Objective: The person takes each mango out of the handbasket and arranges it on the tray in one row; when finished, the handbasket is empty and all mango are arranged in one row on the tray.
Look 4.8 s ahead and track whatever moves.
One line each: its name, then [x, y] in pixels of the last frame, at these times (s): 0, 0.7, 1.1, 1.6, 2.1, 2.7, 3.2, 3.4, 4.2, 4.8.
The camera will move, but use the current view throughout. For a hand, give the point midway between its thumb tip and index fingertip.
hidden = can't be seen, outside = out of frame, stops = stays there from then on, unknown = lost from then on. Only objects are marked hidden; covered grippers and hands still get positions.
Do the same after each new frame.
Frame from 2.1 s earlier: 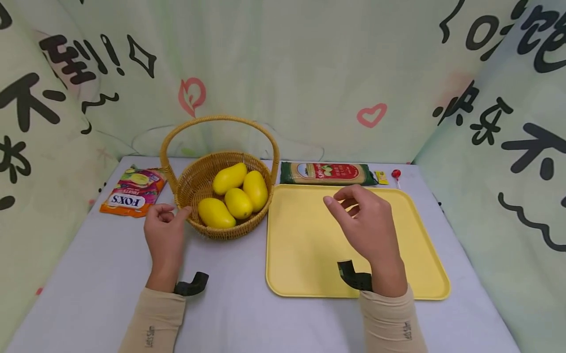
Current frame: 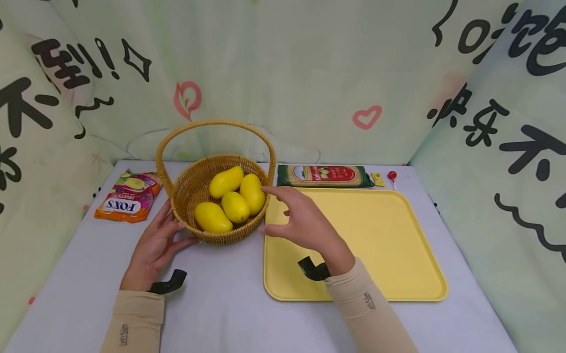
yellow mango: [235, 207] [235, 207] [230, 206] [229, 208] [229, 211] [229, 210] [230, 208] [231, 207] [239, 206] [250, 207]
right hand: [269, 208] [237, 204] [232, 207] [234, 214] [235, 215] [236, 215] [237, 212] [236, 210] [244, 208] [255, 210]

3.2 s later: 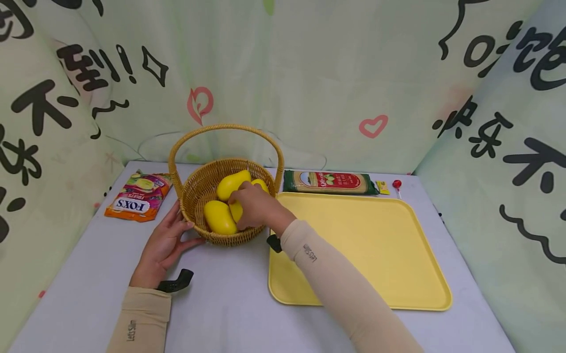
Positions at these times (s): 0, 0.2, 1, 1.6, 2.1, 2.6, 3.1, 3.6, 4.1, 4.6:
yellow mango: [238, 210] [239, 209] [247, 208] [258, 209] [273, 212] [284, 207] [292, 203] [297, 201] [296, 206] [294, 212]
right hand: [244, 214] [243, 212] [251, 211] [262, 212] [278, 216] [290, 211] [299, 205] [303, 202] [302, 206] [299, 209]

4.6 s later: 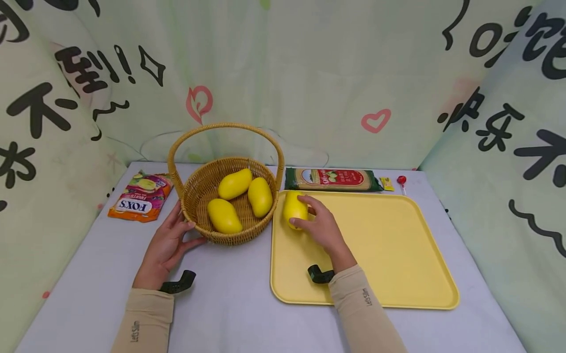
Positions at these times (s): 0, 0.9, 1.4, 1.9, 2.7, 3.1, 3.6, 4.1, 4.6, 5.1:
right hand: [301, 208] [298, 213] [300, 212] [301, 210] [303, 204] [297, 206] [281, 214] [255, 209] [237, 209] [229, 210]

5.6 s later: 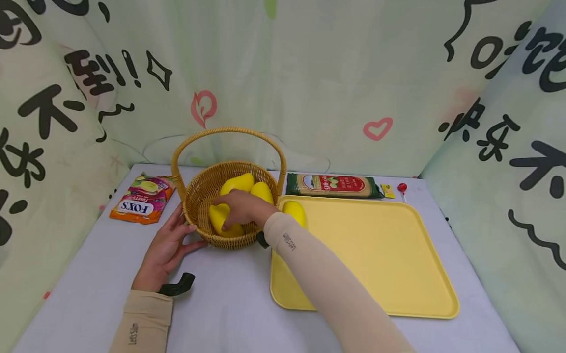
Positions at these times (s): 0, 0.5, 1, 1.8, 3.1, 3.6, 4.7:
yellow mango: [225, 220] [225, 221] [227, 221] [229, 217] [261, 209] [287, 212] [318, 206]
right hand: [226, 216] [227, 222] [227, 223] [229, 218] [266, 210] [290, 212] [323, 206]

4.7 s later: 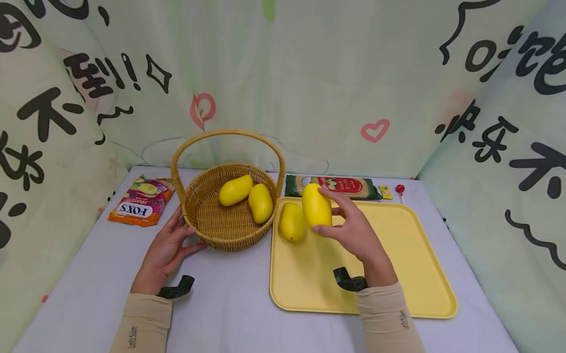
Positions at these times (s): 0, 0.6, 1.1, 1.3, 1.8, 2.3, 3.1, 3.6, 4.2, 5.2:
yellow mango: [317, 207] [323, 210] [325, 212] [323, 214] [321, 219] [319, 221] [318, 222] [317, 222] [318, 217] [318, 217]
right hand: [322, 207] [329, 207] [330, 207] [328, 208] [326, 213] [323, 216] [322, 217] [323, 216] [333, 210] [253, 195]

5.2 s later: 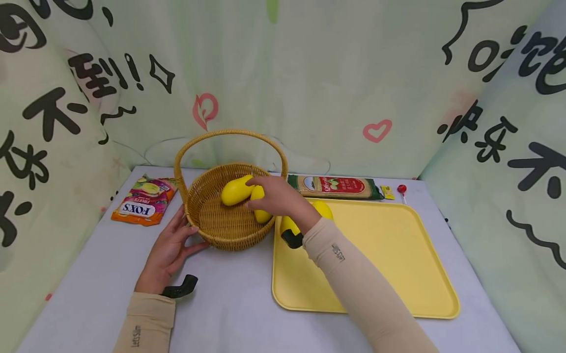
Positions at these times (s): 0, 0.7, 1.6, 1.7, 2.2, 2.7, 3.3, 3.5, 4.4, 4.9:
right hand: [255, 195] [257, 198] [258, 208] [257, 207] [257, 208] [257, 207] [255, 204] [255, 202] [262, 199] [271, 212]

